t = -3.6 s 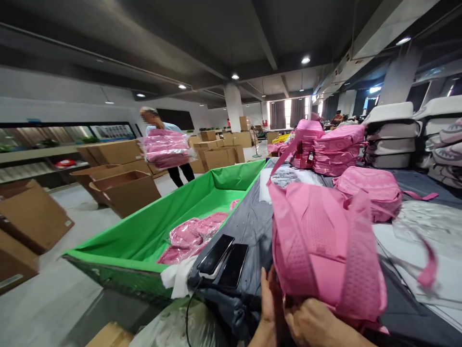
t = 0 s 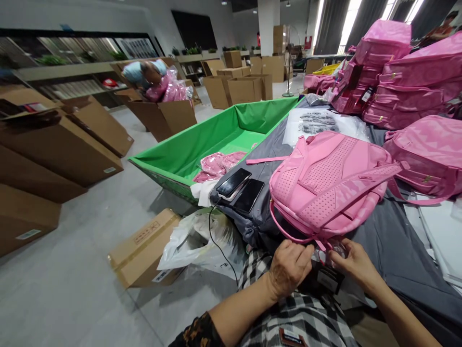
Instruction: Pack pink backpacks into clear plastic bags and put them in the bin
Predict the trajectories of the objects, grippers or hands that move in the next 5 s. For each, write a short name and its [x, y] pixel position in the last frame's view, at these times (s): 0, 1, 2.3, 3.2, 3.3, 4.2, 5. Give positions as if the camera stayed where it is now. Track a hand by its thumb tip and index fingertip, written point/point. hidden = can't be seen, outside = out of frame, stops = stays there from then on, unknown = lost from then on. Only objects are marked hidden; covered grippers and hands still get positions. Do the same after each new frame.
white paper sheet: [352, 289] [362, 316] [351, 311] hidden hidden hidden [343, 300]
left hand: [311, 256]/[317, 248] [329, 270]/[326, 254] [319, 240]/[317, 235] [320, 245]/[318, 241] [323, 245]/[319, 239] [324, 245]/[323, 249] [329, 247]/[330, 242]
right hand: [328, 251]/[327, 252] [330, 249]/[330, 254] [331, 237]/[338, 247] [319, 256]/[317, 250] [320, 257]/[316, 253] [323, 246]/[321, 248] [327, 242]/[326, 249]

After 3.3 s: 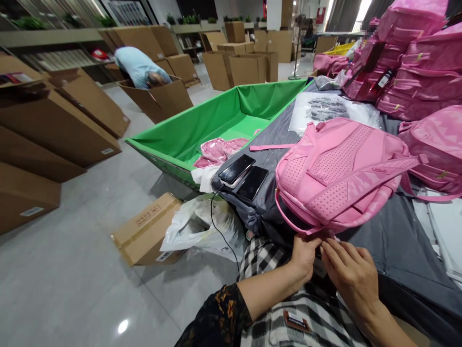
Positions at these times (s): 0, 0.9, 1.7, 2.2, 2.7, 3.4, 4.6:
white paper sheet: hidden hidden [348, 292] [334, 282] [342, 285] [351, 293] [342, 281]
left hand: [330, 238]/[325, 232] [332, 238]/[330, 242] [337, 241]/[336, 234] [327, 242]/[315, 237] [333, 241]/[322, 244] [344, 249]/[330, 244] [337, 239]/[333, 232]
right hand: [326, 249]/[322, 245] [330, 239]/[327, 240] [334, 235]/[332, 241] outside outside [459, 283]/[441, 293] [334, 240]/[333, 239]

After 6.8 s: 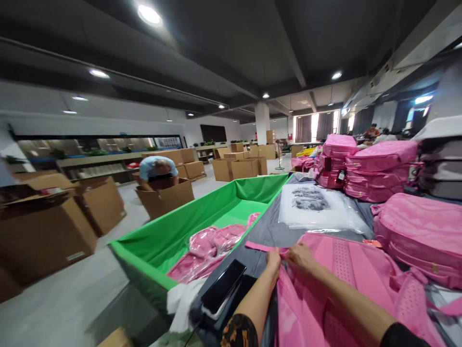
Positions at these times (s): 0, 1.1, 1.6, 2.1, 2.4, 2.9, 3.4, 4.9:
pink backpack: [346, 294] [362, 314] [350, 294] [355, 299] [350, 305] [345, 318] [344, 302] outside
left hand: [280, 236]/[281, 241] [329, 244]/[324, 243] unknown

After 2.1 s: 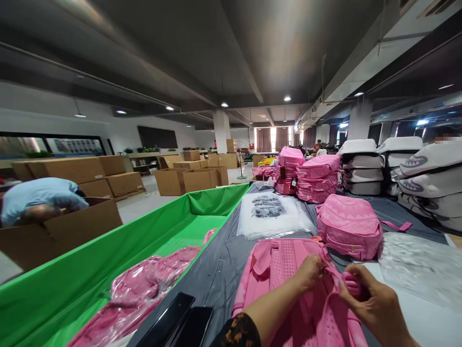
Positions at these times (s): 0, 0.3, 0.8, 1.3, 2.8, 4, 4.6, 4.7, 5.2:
pink backpack: [296, 294] [294, 300] [294, 315] [295, 301] [308, 346] [276, 292] [285, 303] [288, 312] [288, 320]
right hand: [340, 278]/[342, 272] [333, 259]/[338, 260] [303, 247]/[307, 245] [300, 258]/[295, 244] [301, 262]/[295, 253] [257, 245]/[258, 241] [266, 264]/[262, 255] [273, 287]/[269, 274] [278, 283]/[276, 269]

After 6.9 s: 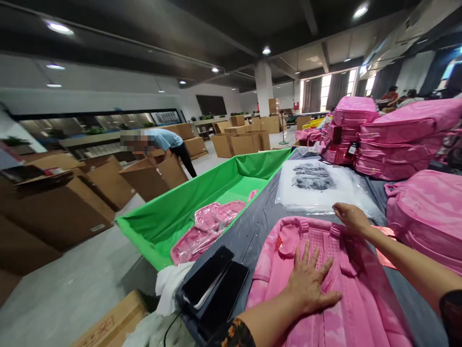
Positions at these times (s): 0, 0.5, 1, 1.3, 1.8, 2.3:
pink backpack: [325, 289] [324, 274] [323, 273] [322, 274] [321, 276] [324, 294]
clear plastic bag: [321, 185] [321, 185] [321, 185] [322, 188] [323, 193] [325, 200]
right hand: [335, 210]/[331, 210] [348, 217]/[350, 220] [326, 214]/[327, 213] [326, 217]/[330, 218] unknown

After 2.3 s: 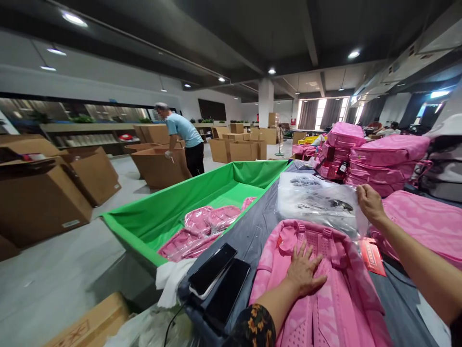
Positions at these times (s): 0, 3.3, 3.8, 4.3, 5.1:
pink backpack: [316, 287] [330, 323] [318, 330] [323, 302] [316, 257]
clear plastic bag: [321, 204] [347, 334] [326, 333] outside [347, 319]
left hand: [328, 277]/[323, 254] [231, 298]/[238, 283] [195, 262]/[199, 245] [272, 330]/[269, 327] outside

